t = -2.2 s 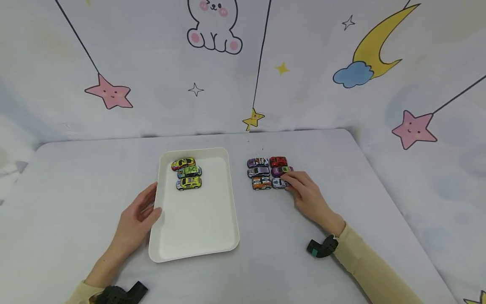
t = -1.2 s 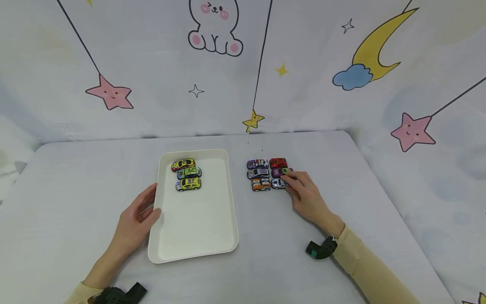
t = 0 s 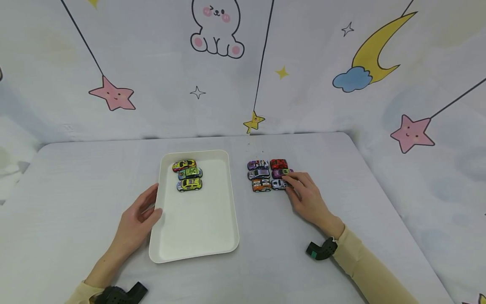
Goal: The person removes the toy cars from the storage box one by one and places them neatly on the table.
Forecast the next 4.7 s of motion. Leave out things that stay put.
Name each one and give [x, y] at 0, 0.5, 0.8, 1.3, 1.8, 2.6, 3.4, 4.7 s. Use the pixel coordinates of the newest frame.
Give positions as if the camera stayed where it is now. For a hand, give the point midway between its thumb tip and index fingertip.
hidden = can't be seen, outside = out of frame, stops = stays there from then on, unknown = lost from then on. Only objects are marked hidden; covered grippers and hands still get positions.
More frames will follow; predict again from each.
yellow and white toy car: [190, 184] [190, 184] [190, 184] [190, 184] [190, 184] [189, 185] [190, 186] [196, 196]
right hand: [286, 184] [281, 182] [258, 182] [207, 189] [182, 184] [185, 180] [188, 187] [197, 198]

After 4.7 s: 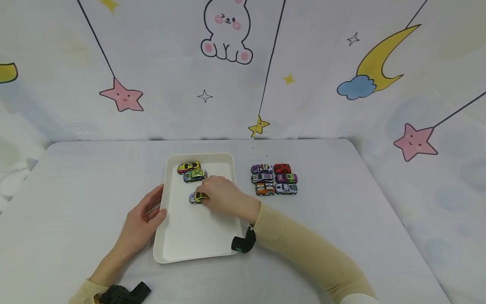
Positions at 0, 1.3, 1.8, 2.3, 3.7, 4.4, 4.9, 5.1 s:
yellow and white toy car: [200, 198] [226, 185] [248, 178] [269, 174] [305, 168] stops
right hand: [202, 199] [228, 185] [249, 178] [269, 174] [305, 167] stops

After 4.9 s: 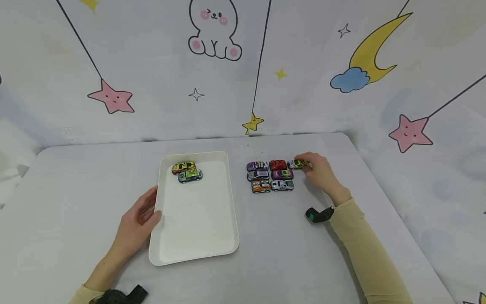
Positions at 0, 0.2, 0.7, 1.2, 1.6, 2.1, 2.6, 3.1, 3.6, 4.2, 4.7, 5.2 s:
right hand: [303, 163] [303, 162] [303, 163] [303, 162] [301, 162] [285, 163] [251, 164] [208, 165] [189, 173] [188, 176] [191, 178] [193, 177]

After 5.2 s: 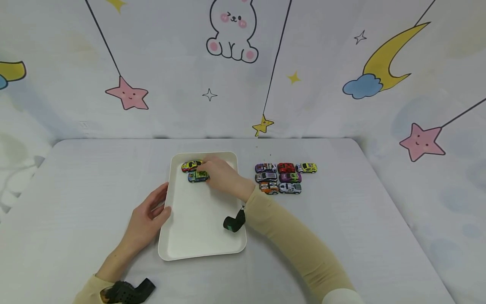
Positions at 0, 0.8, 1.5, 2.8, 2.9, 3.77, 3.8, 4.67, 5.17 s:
green and blue toy car: [199, 177] [200, 181] [203, 185] [223, 181] [226, 179] [246, 178] [247, 178] [281, 178] [303, 176]
right hand: [203, 175] [204, 180] [206, 185] [227, 181] [229, 179] [251, 177] [252, 177] [285, 177] [308, 177]

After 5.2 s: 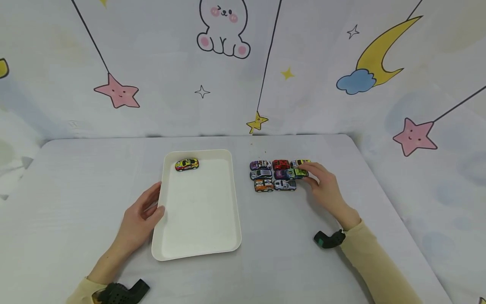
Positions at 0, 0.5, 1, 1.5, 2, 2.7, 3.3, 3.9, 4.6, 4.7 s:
right hand: [303, 174] [307, 173] [313, 173] [313, 174] [312, 173] [303, 167] [235, 172] [191, 165] stops

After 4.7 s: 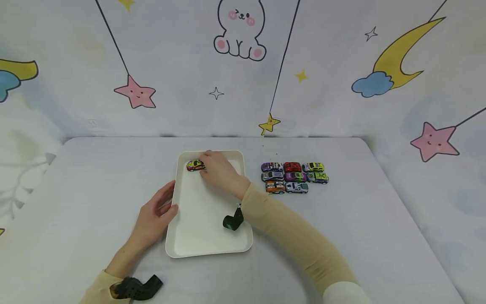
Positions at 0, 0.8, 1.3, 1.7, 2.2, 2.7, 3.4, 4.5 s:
yellow and red toy car: [197, 165] [200, 171] [201, 176] [203, 181] [210, 190] [220, 184] [244, 184] hidden
right hand: [202, 166] [206, 172] [208, 177] [210, 184] [215, 190] [225, 186] [250, 186] unknown

